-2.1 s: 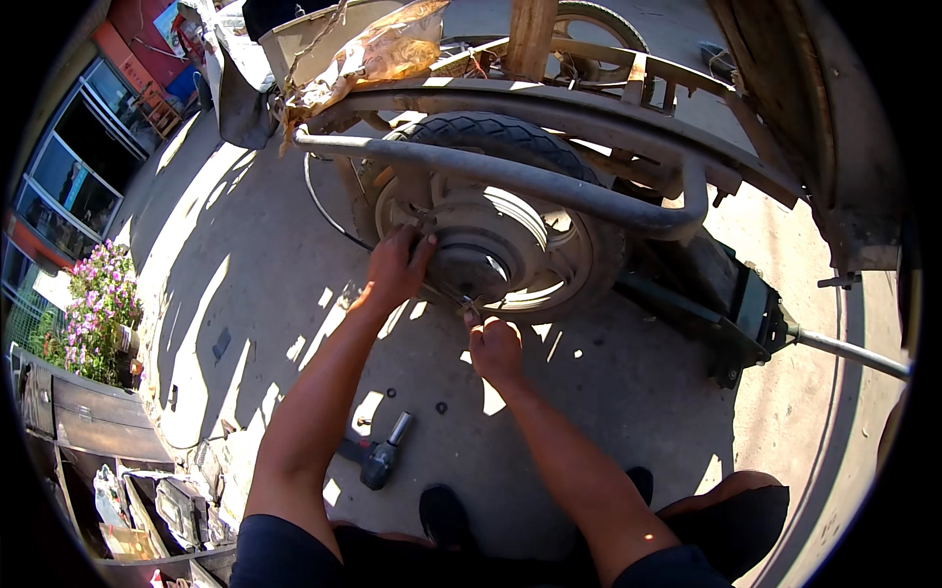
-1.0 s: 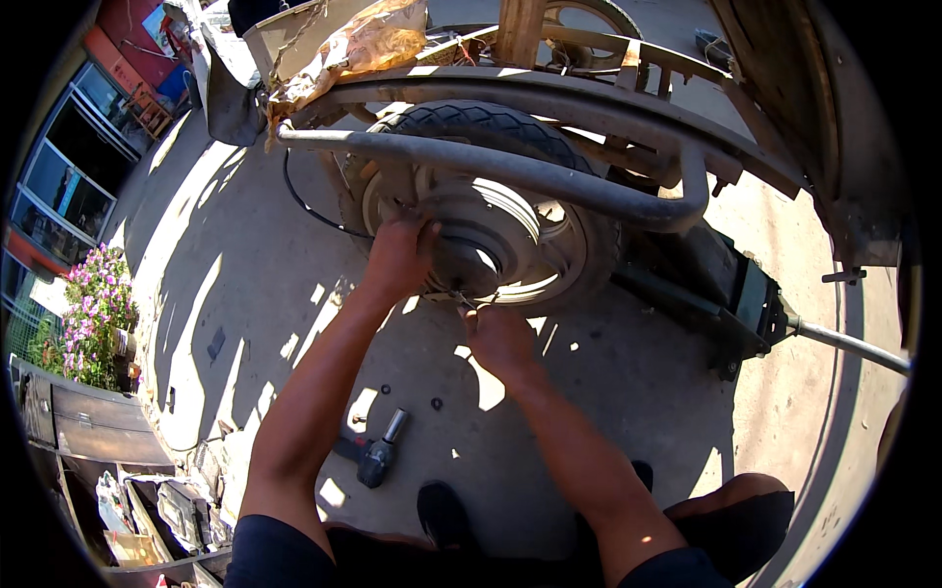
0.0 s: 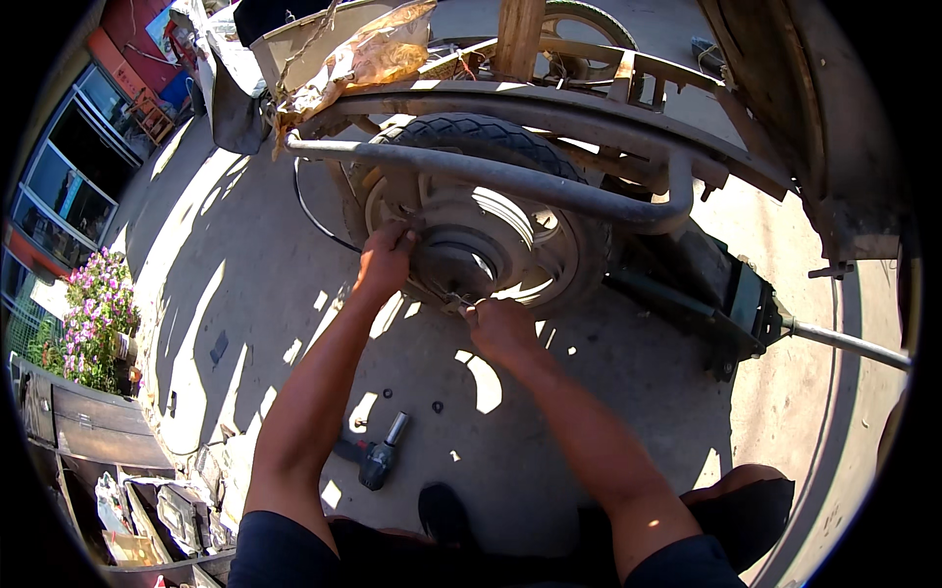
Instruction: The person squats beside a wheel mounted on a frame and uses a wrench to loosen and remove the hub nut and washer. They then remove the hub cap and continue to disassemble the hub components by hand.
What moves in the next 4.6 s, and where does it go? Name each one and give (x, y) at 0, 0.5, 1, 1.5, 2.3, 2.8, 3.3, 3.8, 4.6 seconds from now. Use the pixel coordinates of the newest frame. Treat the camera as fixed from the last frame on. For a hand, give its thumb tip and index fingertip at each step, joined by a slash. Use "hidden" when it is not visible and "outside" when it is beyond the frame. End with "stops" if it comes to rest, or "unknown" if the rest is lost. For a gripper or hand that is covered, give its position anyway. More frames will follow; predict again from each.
round dark hub cap (brake plate) with cable: (449, 268) (463, 272) (426, 265) (433, 270) (420, 268) (446, 273) (450, 270) (451, 273) (467, 273)
left hand: (414, 232)/(415, 229) (425, 246)/(423, 223) (397, 238)/(396, 231) (405, 230)/(401, 222) (397, 235)/(389, 232) (424, 235)/(407, 233) (427, 236)/(410, 244) (421, 240)/(408, 247) (447, 238)/(402, 226)
right hand: (465, 313)/(479, 323) (462, 316)/(477, 323) (458, 314)/(464, 313) (455, 312)/(459, 293) (455, 308)/(453, 307) (460, 316)/(471, 326) (462, 317)/(477, 329) stops

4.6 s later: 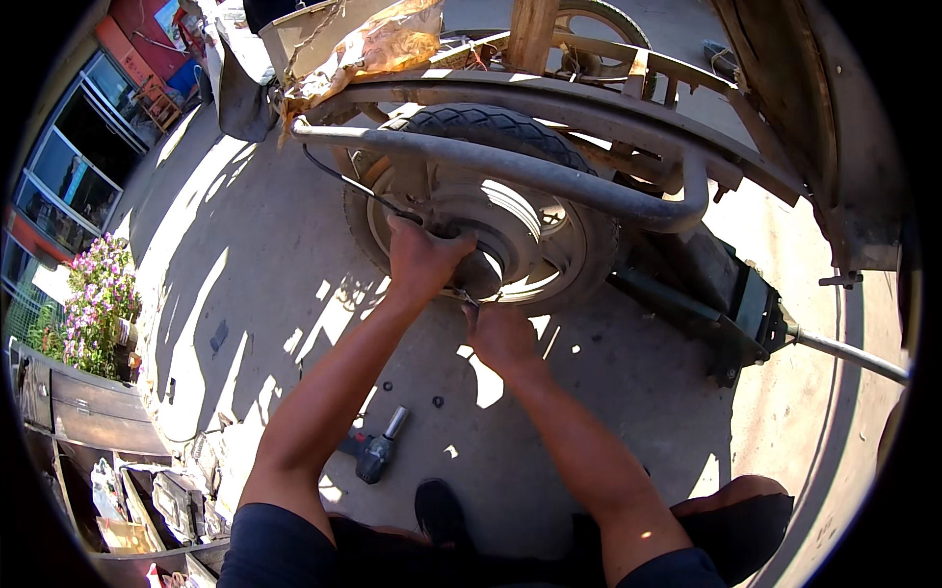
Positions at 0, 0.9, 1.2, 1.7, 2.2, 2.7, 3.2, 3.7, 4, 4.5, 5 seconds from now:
small silver wrench: (471, 303) (473, 301) (468, 302) (467, 300) (466, 299) (466, 298) (466, 299) (466, 298) (465, 298) (468, 302) (459, 347)
round dark hub cap (brake plate) with cable: (471, 268) (459, 266) (458, 266) (459, 268) (456, 268) (458, 268) (458, 270) (457, 270) (456, 272) (452, 275) (452, 284)
left hand: (451, 231)/(405, 218) (441, 232)/(423, 230) (446, 230)/(417, 222) (438, 232)/(415, 230) (433, 234)/(425, 243) (446, 235)/(415, 235) (443, 238)/(421, 236) (448, 244)/(419, 236) (441, 237)/(417, 239) (436, 241)/(423, 252) (441, 250)/(411, 251)
right hand: (464, 309)/(482, 324) (475, 306)/(494, 320) (471, 301)/(490, 319) (466, 306)/(483, 322) (465, 305)/(484, 320) (466, 305)/(485, 321) (466, 308)/(484, 321) (466, 307)/(485, 320) (466, 307)/(484, 320) (467, 308)/(486, 324) (463, 352)/(484, 346)

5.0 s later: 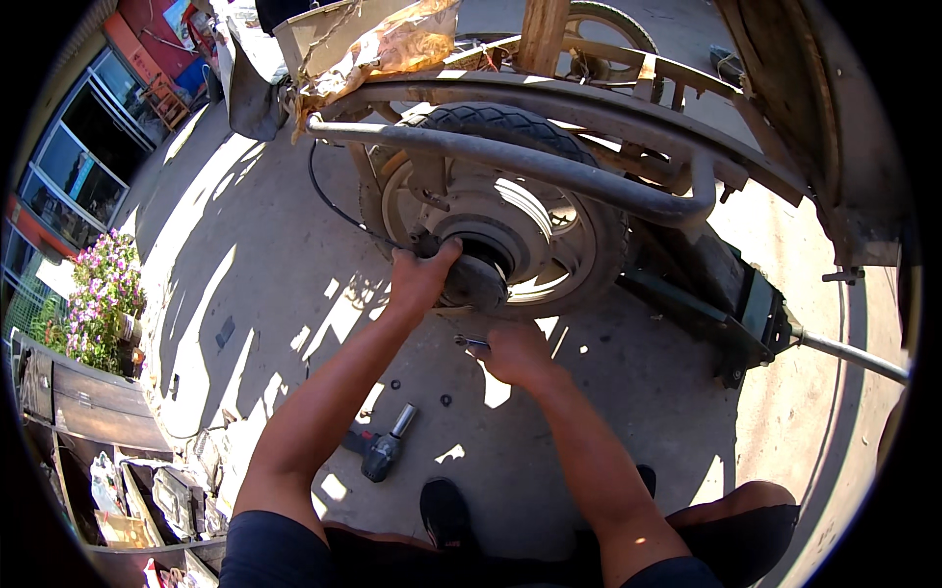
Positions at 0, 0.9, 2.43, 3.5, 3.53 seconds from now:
small silver wrench: (474, 344) (492, 379) (491, 416) stops
round dark hub cap (brake plate) with cable: (469, 281) (390, 316) (374, 288) (376, 278) (376, 278)
left hand: (459, 247)/(428, 248) (397, 303)/(372, 286) (393, 294)/(373, 273) (461, 250)/(467, 253) (460, 251)/(466, 254)
right hand: (477, 349)/(498, 344) (495, 383)/(507, 379) (493, 335)/(492, 345) (501, 340)/(501, 347) (501, 340)/(501, 347)

